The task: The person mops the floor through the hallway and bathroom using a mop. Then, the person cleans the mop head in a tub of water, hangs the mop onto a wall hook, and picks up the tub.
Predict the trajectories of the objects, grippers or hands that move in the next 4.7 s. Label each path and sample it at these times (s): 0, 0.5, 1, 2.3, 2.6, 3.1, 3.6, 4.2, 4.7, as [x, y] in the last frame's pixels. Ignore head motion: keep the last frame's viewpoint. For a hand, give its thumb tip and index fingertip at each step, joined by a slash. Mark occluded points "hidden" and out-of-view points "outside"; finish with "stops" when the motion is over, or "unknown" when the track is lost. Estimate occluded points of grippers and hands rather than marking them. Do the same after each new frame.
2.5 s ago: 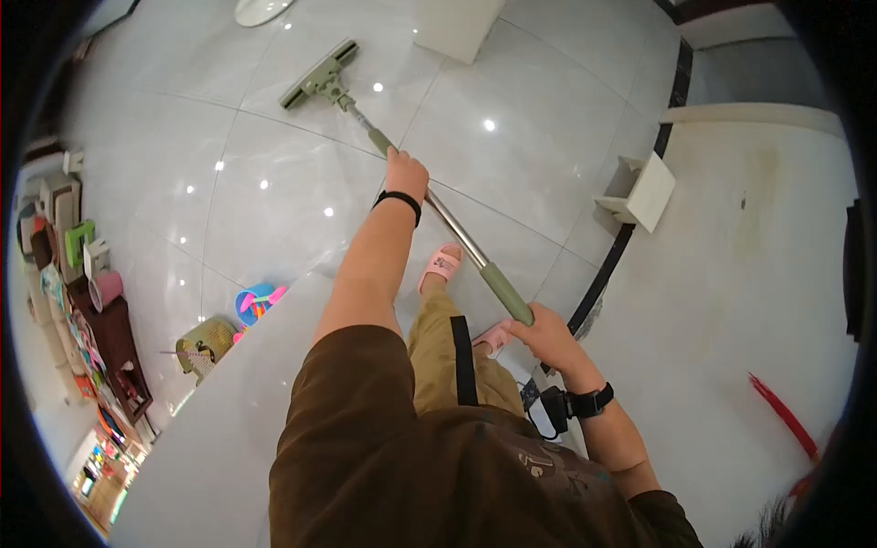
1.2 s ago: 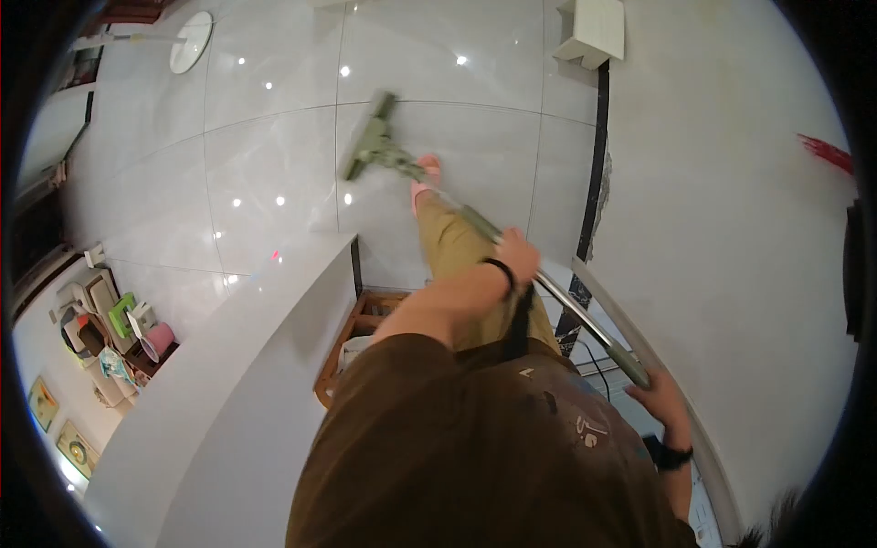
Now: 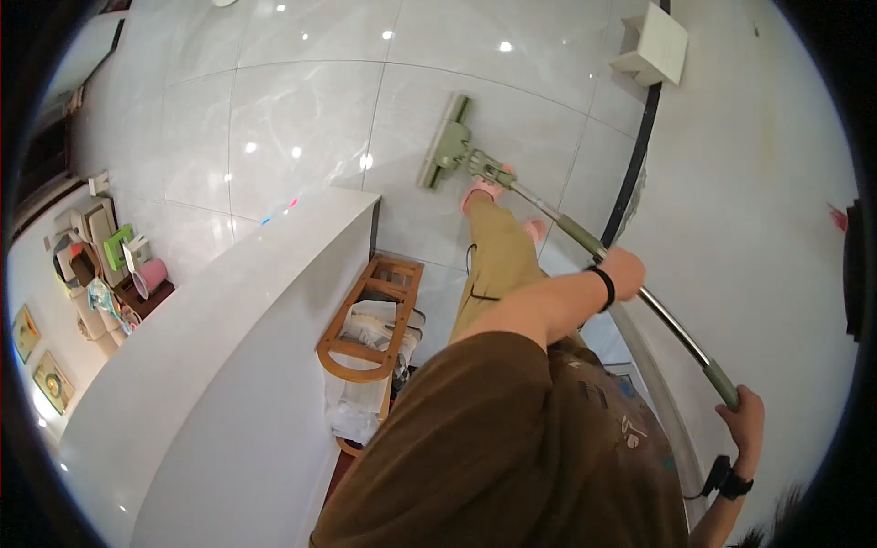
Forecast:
green sponge mop with metal handle: [580, 236] [344, 164] [456, 183] [571, 205] [426, 39] [534, 166] [574, 84] [561, 132] [559, 174]
left hand: [626, 281]/[625, 279] [397, 185]/[393, 184] [513, 213]/[509, 213] [610, 263]/[610, 262] [455, 85]/[449, 83] [554, 223]/[550, 221] [578, 145]/[573, 142] [564, 211]/[560, 208] [565, 265]/[562, 261]
right hand: [720, 407]/[735, 397] [515, 279]/[533, 262] [656, 334]/[662, 317] [698, 414]/[714, 414] [571, 201]/[587, 211] [593, 382]/[602, 384] [589, 310]/[593, 318] [559, 336]/[558, 352] [555, 395]/[551, 403]

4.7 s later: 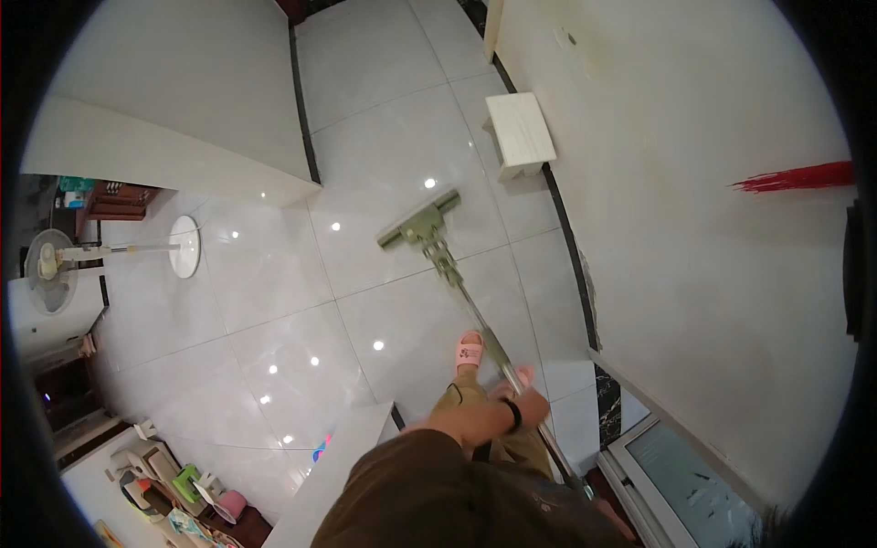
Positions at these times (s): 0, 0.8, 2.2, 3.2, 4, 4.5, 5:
green sponge mop with metal handle: [495, 348] [359, 79] outside outside [388, 90] [366, 20] [399, 292]
left hand: [533, 414]/[530, 412] [395, 120]/[393, 121] [330, 17]/[330, 19] [356, 24]/[354, 26] [367, 98]/[366, 100] [376, 57]/[377, 55] [372, 356]/[372, 353]
right hand: [572, 504]/[577, 507] [422, 151]/[435, 166] [319, 2]/[323, 10] [346, 3]/[350, 7] [315, 78]/[328, 102] [336, 90]/[345, 109] [309, 523]/[322, 545]

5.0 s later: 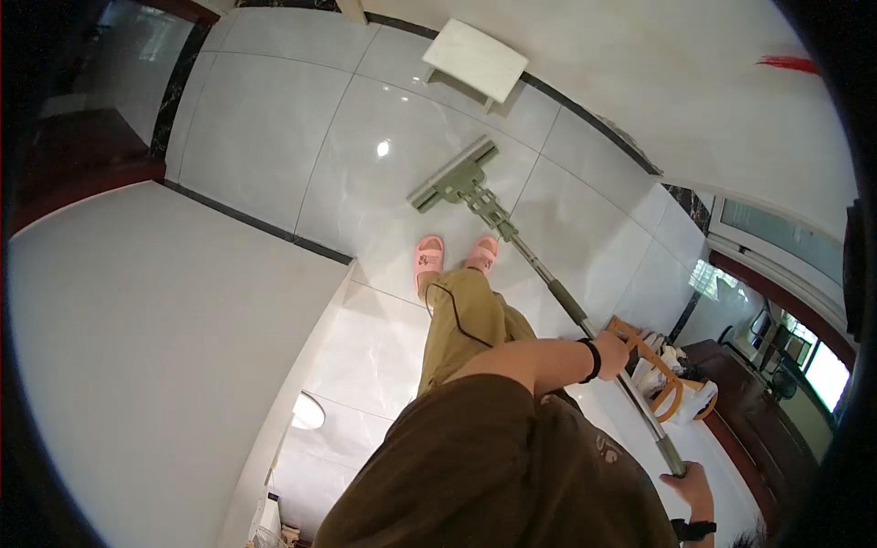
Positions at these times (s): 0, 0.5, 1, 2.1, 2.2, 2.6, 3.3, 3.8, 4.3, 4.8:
green sponge mop with metal handle: [567, 301] [370, 141] [504, 299] [419, 221] [479, 241] [670, 278] [696, 227] [714, 246] [707, 259] [655, 283]
left hand: [601, 362]/[597, 359] [404, 171]/[401, 162] [538, 357]/[533, 354] [428, 247]/[424, 240] [482, 260]/[476, 255] [681, 301]/[677, 298] [699, 244]/[696, 241] [727, 262]/[724, 263] [724, 265]/[720, 265] [666, 270]/[662, 274]
right hand: [664, 477]/[676, 478] [495, 310]/[508, 315] [587, 482]/[599, 481] [565, 345]/[570, 334] [617, 352]/[621, 340] [760, 352]/[764, 345] [769, 281]/[771, 277] [771, 308]/[773, 306] [772, 314]/[775, 309] [739, 306]/[736, 298]

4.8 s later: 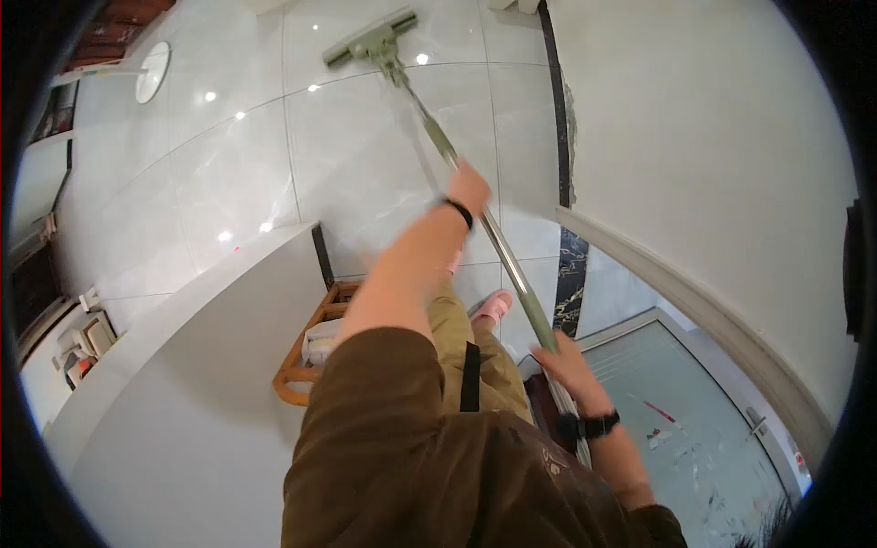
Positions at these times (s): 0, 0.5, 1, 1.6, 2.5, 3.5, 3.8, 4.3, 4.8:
green sponge mop with metal handle: [440, 140] [534, 317] [335, 162] [559, 356] [495, 317] [484, 356] [581, 365] [429, 251] [502, 293]
left hand: [474, 191]/[465, 191] [556, 391]/[557, 387] [381, 193]/[380, 186] [591, 397]/[589, 395] [540, 353]/[536, 351] [526, 378]/[522, 376] [615, 396]/[611, 393] [468, 288]/[461, 284] [538, 346]/[532, 343]
right hand: [536, 346]/[540, 339] [596, 493]/[606, 495] [441, 351]/[457, 358] [639, 481]/[649, 472] [604, 450]/[613, 439] [604, 466]/[615, 453] [676, 482]/[686, 475] [562, 412]/[574, 400] [592, 456]/[604, 452]

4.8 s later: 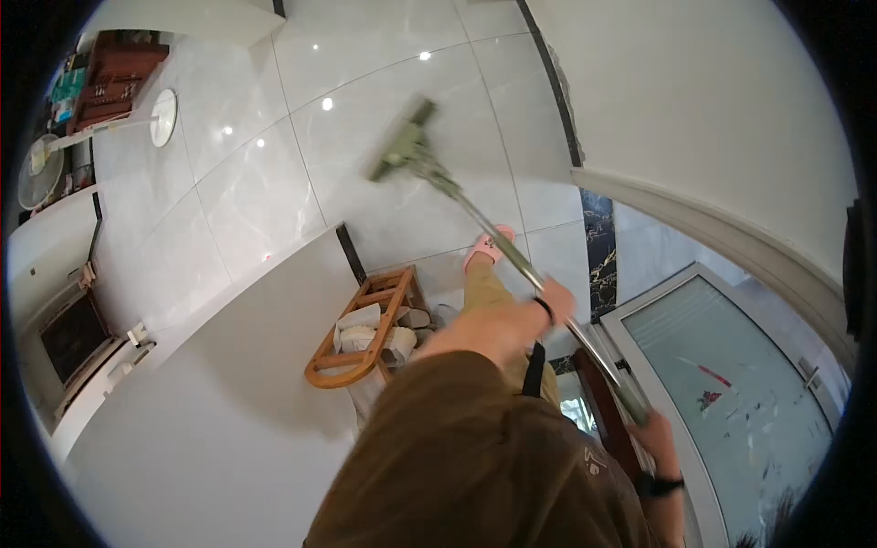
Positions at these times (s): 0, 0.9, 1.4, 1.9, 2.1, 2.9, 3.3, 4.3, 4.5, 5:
green sponge mop with metal handle: [513, 255] [377, 114] [577, 328] [580, 243] [573, 333] [482, 284] [577, 391] [561, 400] [612, 429] [701, 422]
left hand: [560, 306]/[554, 304] [415, 141]/[410, 140] [586, 397]/[585, 396] [566, 290]/[563, 282] [569, 377]/[566, 373] [485, 296]/[479, 291] [579, 412]/[577, 407] [557, 396]/[554, 391] [604, 420]/[605, 415] [656, 386]/[656, 374]
right hand: [628, 421]/[642, 417] [516, 241]/[530, 244] [609, 510]/[617, 511] [582, 419]/[587, 418] [577, 484]/[581, 482] [566, 416]/[573, 404] [620, 502]/[626, 497] [620, 490]/[630, 480] [656, 515]/[666, 506] [757, 475]/[754, 474]

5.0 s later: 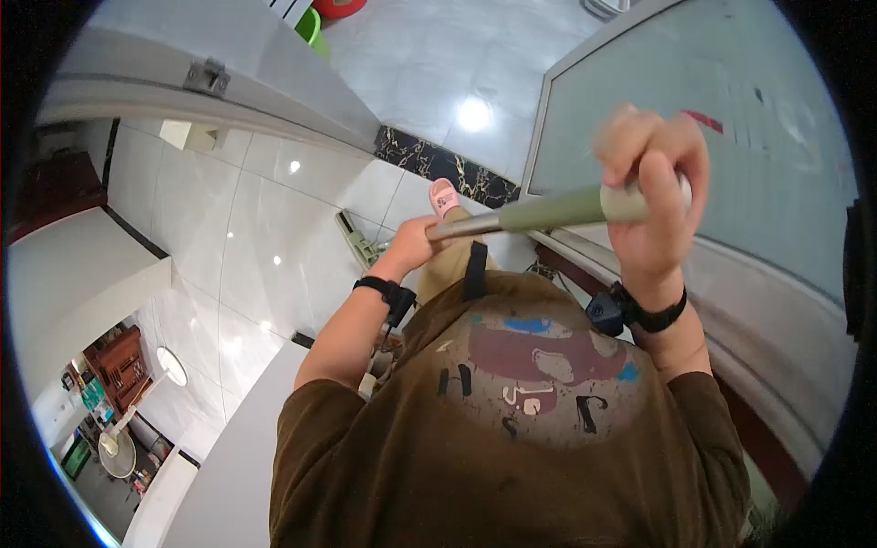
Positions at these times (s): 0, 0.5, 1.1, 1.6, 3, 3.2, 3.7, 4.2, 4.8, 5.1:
green sponge mop with metal handle: [429, 234] [407, 115] outside outside outside outside outside outside outside outside
left hand: [452, 239]/[441, 230] [433, 161]/[426, 163] outside/[471, 2] outside outside outside outside outside outside outside
right hand: [636, 151]/[640, 158] outside unknown

